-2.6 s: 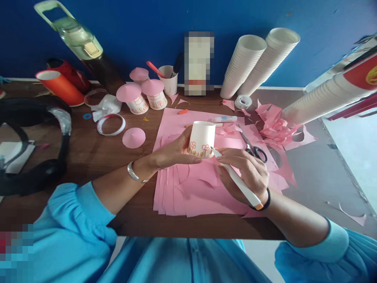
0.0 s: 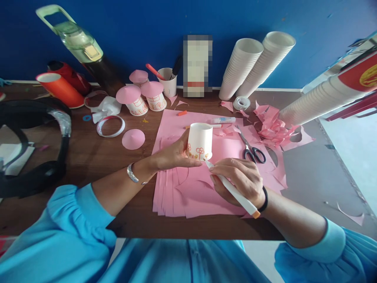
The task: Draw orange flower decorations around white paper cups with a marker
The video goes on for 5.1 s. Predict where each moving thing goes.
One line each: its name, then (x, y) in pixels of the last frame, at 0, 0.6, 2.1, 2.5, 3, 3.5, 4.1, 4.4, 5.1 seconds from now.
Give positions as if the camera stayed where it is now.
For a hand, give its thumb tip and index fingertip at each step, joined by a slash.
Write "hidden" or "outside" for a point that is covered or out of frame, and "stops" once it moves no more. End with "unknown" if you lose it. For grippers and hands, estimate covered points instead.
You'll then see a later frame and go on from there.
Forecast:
white paper cup with flower drawings: (200, 141) (200, 141) (196, 134) (197, 137) (198, 138) stops
left hand: (205, 165)/(209, 137) (204, 165)/(209, 141) (197, 156)/(207, 141) (200, 160)/(208, 138) (202, 161)/(209, 138) (203, 163)/(209, 129) (204, 163)/(211, 130) (203, 164)/(210, 137) (203, 164)/(210, 137)

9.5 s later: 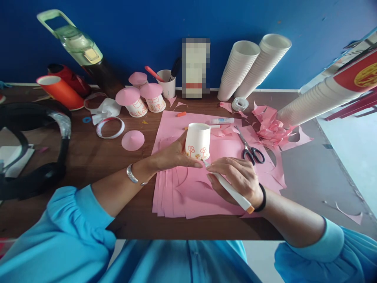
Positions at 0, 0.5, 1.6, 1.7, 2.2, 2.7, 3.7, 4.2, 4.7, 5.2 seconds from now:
white marker with orange end: (229, 187) (228, 187) (236, 184) (238, 175) (232, 179) (229, 187) (230, 187) (231, 187) (237, 186) (230, 187)
left hand: (206, 167)/(209, 137) (206, 169)/(210, 136) (203, 166)/(206, 128) (200, 166)/(206, 131) (204, 166)/(211, 140) (204, 168)/(208, 137) (204, 168)/(208, 136) (204, 168)/(209, 137) (202, 166)/(209, 135) (203, 165)/(208, 140)
right hand: (210, 171)/(208, 173) (209, 172)/(207, 172) (216, 169)/(213, 165) (219, 162)/(217, 156) (214, 167)/(210, 158) (211, 175)/(207, 171) (211, 172)/(208, 173) (212, 172)/(209, 173) (216, 170)/(213, 168) (213, 171)/(208, 171)

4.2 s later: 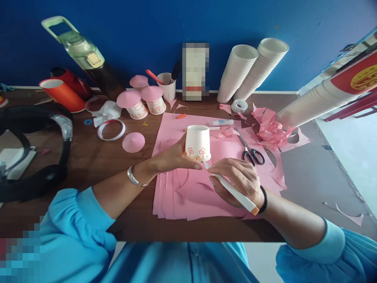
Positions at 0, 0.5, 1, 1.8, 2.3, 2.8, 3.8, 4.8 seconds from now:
left hand: (205, 169)/(209, 138) (202, 168)/(209, 137) (204, 167)/(208, 142) (203, 167)/(208, 140) (202, 167)/(208, 139) (201, 165)/(208, 139) (203, 170)/(210, 134) (202, 167)/(207, 130)

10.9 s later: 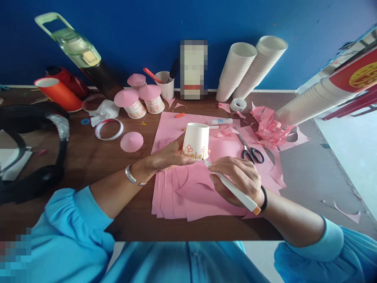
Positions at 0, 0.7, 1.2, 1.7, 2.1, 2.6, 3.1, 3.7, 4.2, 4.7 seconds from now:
white marker with orange end: (232, 187) (237, 181) (233, 186) (228, 188) (231, 188) (229, 187) (233, 187) (230, 186) stops
left hand: (198, 164)/(208, 142) (197, 159)/(208, 133) (201, 166)/(209, 137) (201, 166)/(209, 142) (198, 165)/(207, 137) (198, 166)/(207, 137) (198, 163)/(207, 134) (198, 165)/(208, 139) (197, 164)/(209, 140) (199, 167)/(209, 134)
right hand: (214, 172)/(210, 173) (218, 166)/(214, 164) (213, 172)/(210, 171) stops

